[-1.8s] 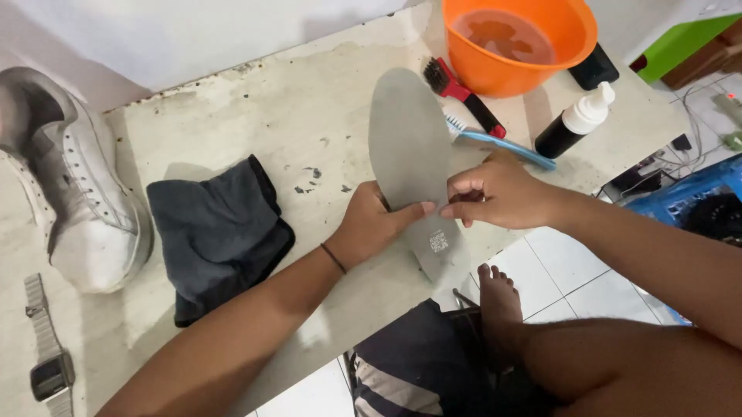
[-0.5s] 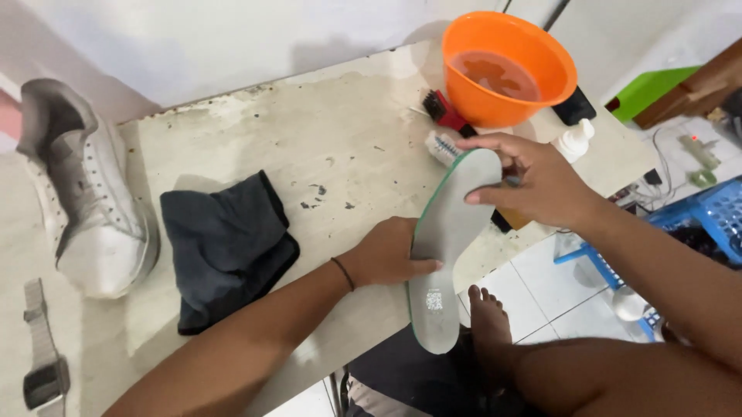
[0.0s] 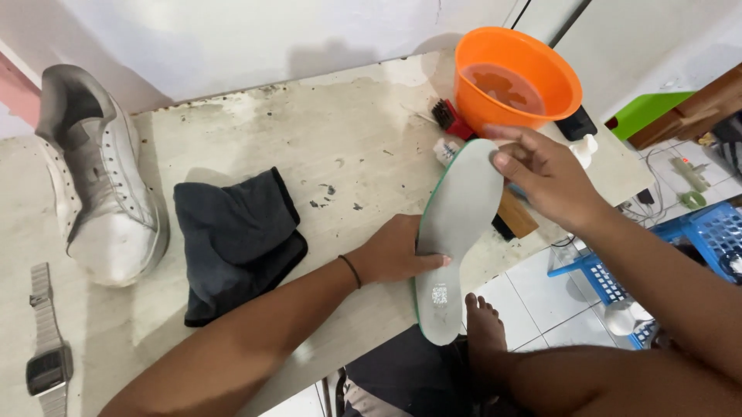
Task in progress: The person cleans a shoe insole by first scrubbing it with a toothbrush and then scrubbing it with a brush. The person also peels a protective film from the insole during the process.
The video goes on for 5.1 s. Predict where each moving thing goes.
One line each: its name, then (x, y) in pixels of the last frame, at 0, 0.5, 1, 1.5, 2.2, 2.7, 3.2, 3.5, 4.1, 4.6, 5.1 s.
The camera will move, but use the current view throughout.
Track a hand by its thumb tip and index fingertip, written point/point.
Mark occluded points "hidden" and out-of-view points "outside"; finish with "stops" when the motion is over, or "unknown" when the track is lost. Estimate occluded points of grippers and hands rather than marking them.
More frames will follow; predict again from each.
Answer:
grey insole with green underside: (453, 232) (445, 218) (442, 216) (444, 217) (449, 222) (450, 225) (453, 228) (451, 228) (444, 237) stops
left hand: (445, 256)/(435, 246) (444, 244)/(434, 227) (443, 241)/(434, 221) (444, 242)/(432, 182) (447, 249)/(439, 185) (444, 250)/(440, 186) (447, 252)/(441, 188) (448, 251)/(438, 185) (444, 251)/(447, 182) (444, 255)/(444, 187) (444, 253)/(446, 191)
right hand: (498, 153)/(488, 131) (504, 176)/(537, 72) (502, 171)/(530, 78) (521, 164)/(571, 63) (517, 169)/(555, 67) (527, 144)/(577, 61) (525, 151)/(591, 63) (498, 187)/(554, 83) (503, 191)/(502, 111) (500, 209)/(481, 133) (474, 210)/(463, 142)

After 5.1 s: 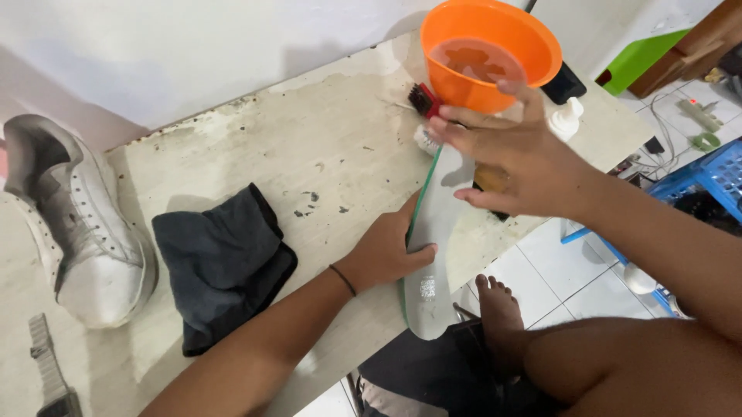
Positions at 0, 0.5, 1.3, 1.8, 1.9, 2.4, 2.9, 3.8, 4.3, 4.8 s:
grey insole with green underside: (436, 227) (434, 231) (433, 236) (437, 231) (438, 230) (437, 233) (438, 230) (432, 210) (432, 213) (426, 215)
left hand: (435, 246)/(429, 180) (436, 245)/(440, 208) (434, 250)/(442, 209) (435, 246)/(438, 203) (435, 246)/(439, 196) (434, 249)/(436, 194) (434, 248)/(433, 193) (430, 238)/(420, 177) (433, 243)/(424, 184) (436, 231)/(426, 214)
right hand: (457, 198)/(432, 130) (445, 189)/(423, 141) (444, 190)/(436, 113) (468, 160)/(471, 76) (480, 169)/(458, 94) (479, 137)/(483, 70) (477, 148)/(493, 60) (469, 160)/(515, 41) (470, 163)/(459, 123) (465, 160)/(518, 38)

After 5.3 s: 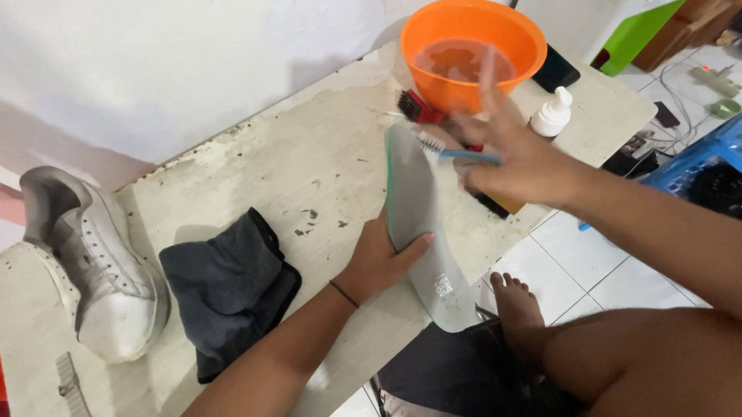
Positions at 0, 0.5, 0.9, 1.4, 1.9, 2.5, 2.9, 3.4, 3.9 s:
grey insole with green underside: (420, 224) (421, 216) (412, 210) (396, 191) (378, 189) (353, 183) (348, 181) (348, 179) (378, 183)
left hand: (429, 236)/(415, 200) (428, 233)/(410, 200) (423, 226)/(404, 200) (412, 214)/(383, 184) (370, 196)/(369, 197) (353, 193)/(348, 192) (351, 194)/(347, 190) (352, 189)/(347, 189) (375, 193)/(370, 187)
right hand: (461, 173)/(493, 44) (448, 170)/(488, 59) (447, 179)/(478, 87) (438, 207)/(448, 94) (448, 196)/(432, 127) (449, 223)/(416, 146) (454, 216)/(421, 148) (456, 220)/(418, 143) (450, 214)/(415, 169)

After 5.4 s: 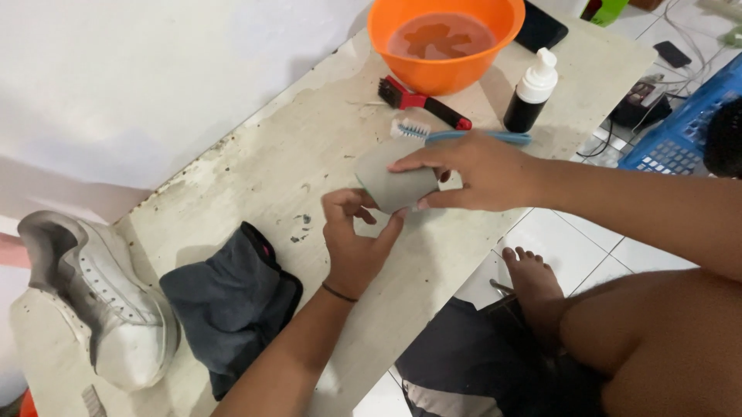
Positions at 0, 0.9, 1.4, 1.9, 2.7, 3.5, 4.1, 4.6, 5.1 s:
grey insole with green underside: (397, 176) (402, 179) (403, 193) (408, 202) (398, 200) (408, 216) (385, 230) (382, 223) (392, 213)
left hand: (399, 210)/(359, 202) (410, 210)/(393, 199) (399, 205)/(389, 200) (410, 213)/(396, 200) (367, 203)/(372, 179) (380, 200)/(388, 179) (393, 202)/(380, 178) (387, 207)/(379, 201) (372, 206)/(382, 193)
right hand: (422, 201)/(394, 166) (415, 193)/(400, 183) (406, 198)/(394, 182) (411, 199)/(393, 183) (413, 214)/(382, 157) (409, 199)/(401, 197) (387, 232)/(369, 210) (380, 213)/(379, 208) (397, 198)/(406, 203)

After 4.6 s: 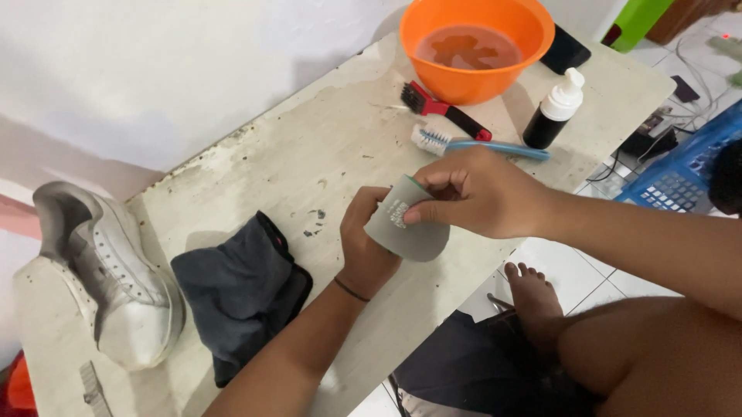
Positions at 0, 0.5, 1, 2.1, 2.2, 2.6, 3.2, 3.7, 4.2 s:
grey insole with green underside: (405, 224) (414, 215) (417, 218) (418, 217) (424, 214) (432, 216) (429, 215) (428, 207) (433, 212)
left hand: (410, 209)/(402, 202) (395, 207)/(406, 194) (398, 201)/(406, 189) (408, 235)/(423, 207) (410, 218)/(425, 200) (420, 199)/(420, 182) (420, 206)/(415, 182) (419, 208)/(404, 187) (415, 204)/(412, 198)
right hand: (406, 214)/(404, 209) (420, 201)/(429, 206) (417, 197)/(420, 207) (417, 195)/(442, 207) (420, 197)/(448, 208) (425, 198)/(455, 210) (429, 210)/(443, 207) (432, 203)/(458, 200) (442, 212)/(465, 203)

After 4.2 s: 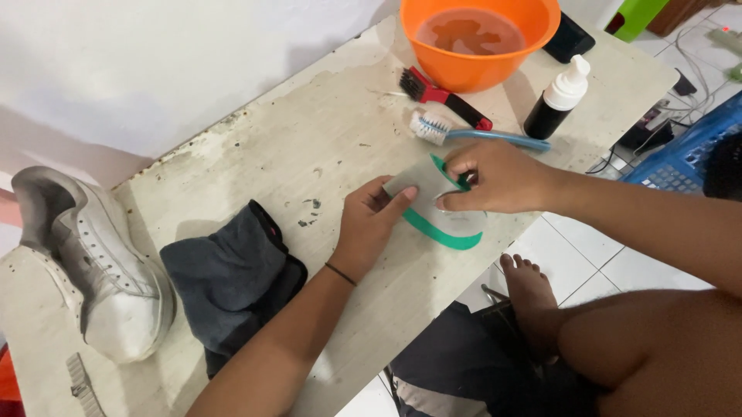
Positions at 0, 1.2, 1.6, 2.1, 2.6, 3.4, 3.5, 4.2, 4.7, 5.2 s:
grey insole with green underside: (431, 202) (430, 205) (428, 204) (439, 200) (428, 199) (413, 174) (407, 168) (406, 168) (400, 154) (392, 158)
left hand: (412, 193)/(410, 186) (416, 191)/(385, 183) (400, 184)/(381, 191) (416, 197)/(400, 164) (402, 188)/(390, 168) (381, 173)/(365, 158) (372, 172)/(360, 159) (366, 168)/(361, 157) (400, 182)/(392, 156) (410, 185)/(396, 161)
right hand: (441, 201)/(464, 193) (444, 185)/(452, 193) (441, 186)/(446, 187) (436, 171)/(437, 166) (435, 187)/(441, 176) (449, 189)/(452, 190) (454, 181)/(453, 191) (453, 187)/(455, 193) (452, 175)/(460, 180) (442, 199)/(445, 191)

